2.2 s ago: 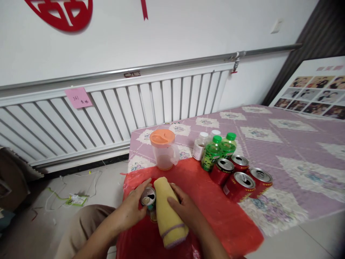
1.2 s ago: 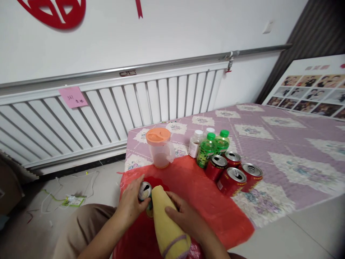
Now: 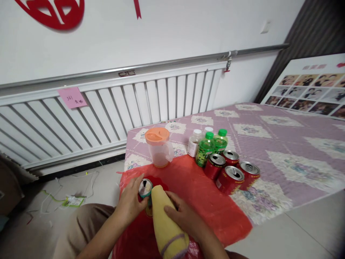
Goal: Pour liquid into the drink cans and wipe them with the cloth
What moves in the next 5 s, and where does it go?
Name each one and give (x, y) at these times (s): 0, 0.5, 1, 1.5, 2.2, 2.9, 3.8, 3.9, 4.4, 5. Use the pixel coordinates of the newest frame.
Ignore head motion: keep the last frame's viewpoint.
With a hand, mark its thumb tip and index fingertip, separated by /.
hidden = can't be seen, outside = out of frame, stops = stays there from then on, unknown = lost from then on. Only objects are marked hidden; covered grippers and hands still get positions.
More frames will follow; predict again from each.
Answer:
teal drink can: (146, 192) (146, 192) (147, 192) (148, 191) (147, 191) (148, 191) (149, 191) (150, 191) (149, 191) (186, 178)
yellow cloth: (168, 223) (167, 224) (167, 225) (166, 228) (167, 227) (168, 228) (175, 227) (180, 221) (189, 224) (192, 229)
left hand: (144, 195)/(144, 174) (139, 198)/(145, 172) (140, 197)/(146, 173) (146, 196)/(147, 174) (142, 198)/(146, 173) (145, 198)/(145, 172) (150, 198)/(146, 173) (150, 199)/(147, 173) (149, 194)/(147, 171) (186, 180)/(184, 154)
right hand: (164, 207)/(159, 193) (164, 209)/(158, 194) (165, 209)/(159, 194) (164, 212)/(158, 195) (164, 211)/(158, 195) (166, 211)/(160, 195) (170, 210)/(163, 194) (178, 202)/(170, 189) (189, 210)/(186, 194) (198, 219)/(188, 199)

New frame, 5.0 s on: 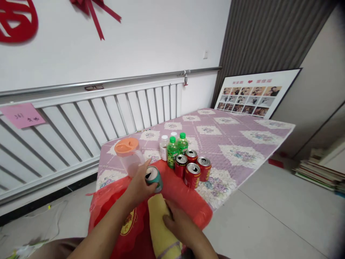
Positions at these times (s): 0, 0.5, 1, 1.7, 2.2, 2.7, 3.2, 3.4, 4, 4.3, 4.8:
teal drink can: (154, 181) (174, 178) stops
yellow cloth: (162, 229) (162, 231) (162, 234) (168, 225) (170, 212) (164, 203) (166, 207) (167, 208) (169, 213) stops
left hand: (154, 183)/(151, 159) (176, 181)/(172, 160) (179, 183)/(173, 161) (139, 205)/(138, 189) unknown
right hand: (166, 217)/(159, 201) (167, 219)/(161, 204) (168, 220)/(162, 203) (171, 218)/(165, 197) (173, 202)/(173, 195) (160, 207)/(171, 188) (146, 181)/(145, 156) (146, 177)/(143, 152) (141, 194)/(141, 173) (143, 197)/(147, 179) (136, 155)/(138, 156)

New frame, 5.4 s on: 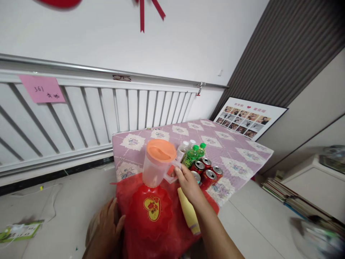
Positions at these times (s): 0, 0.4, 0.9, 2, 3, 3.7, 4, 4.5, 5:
clear plastic pitcher with orange lid: (157, 164) (154, 199) stops
left hand: (120, 213)/(115, 199) (117, 209)/(115, 196) (151, 193)/(159, 184) (160, 187)/(158, 185) (151, 201)/(159, 199) (147, 198)/(153, 200) (153, 206)/(158, 198) (158, 231)/(174, 180) (157, 222)/(174, 182)
right hand: (175, 167)/(173, 173) (175, 202)/(173, 211) (174, 207)/(170, 212) (174, 206)/(169, 204) (173, 207)/(169, 209) stops

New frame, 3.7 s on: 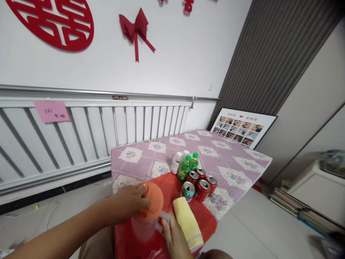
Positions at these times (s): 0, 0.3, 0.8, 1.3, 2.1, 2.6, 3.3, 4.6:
left hand: (136, 207)/(143, 209) (142, 214)/(148, 207) (145, 240)/(164, 189) (145, 231)/(164, 191) (146, 231)/(164, 193) (142, 230)/(152, 184) (147, 234)/(129, 187) (148, 225)/(131, 187)
right hand: (163, 217)/(160, 222) (163, 217)/(159, 220) (163, 218)/(159, 221) (162, 218)/(159, 220) (162, 219)/(158, 221) (162, 219)/(158, 221) (144, 207)/(145, 190) (141, 200)/(143, 197)

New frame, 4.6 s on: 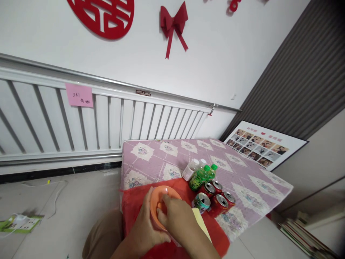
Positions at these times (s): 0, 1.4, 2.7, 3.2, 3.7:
clear plastic pitcher with orange lid: (162, 216) (162, 219) (164, 219) (167, 220) (168, 222)
right hand: (163, 207)/(162, 203) (167, 187)/(165, 185) (177, 213)/(173, 194) (191, 219)/(184, 238) (192, 221)/(185, 239)

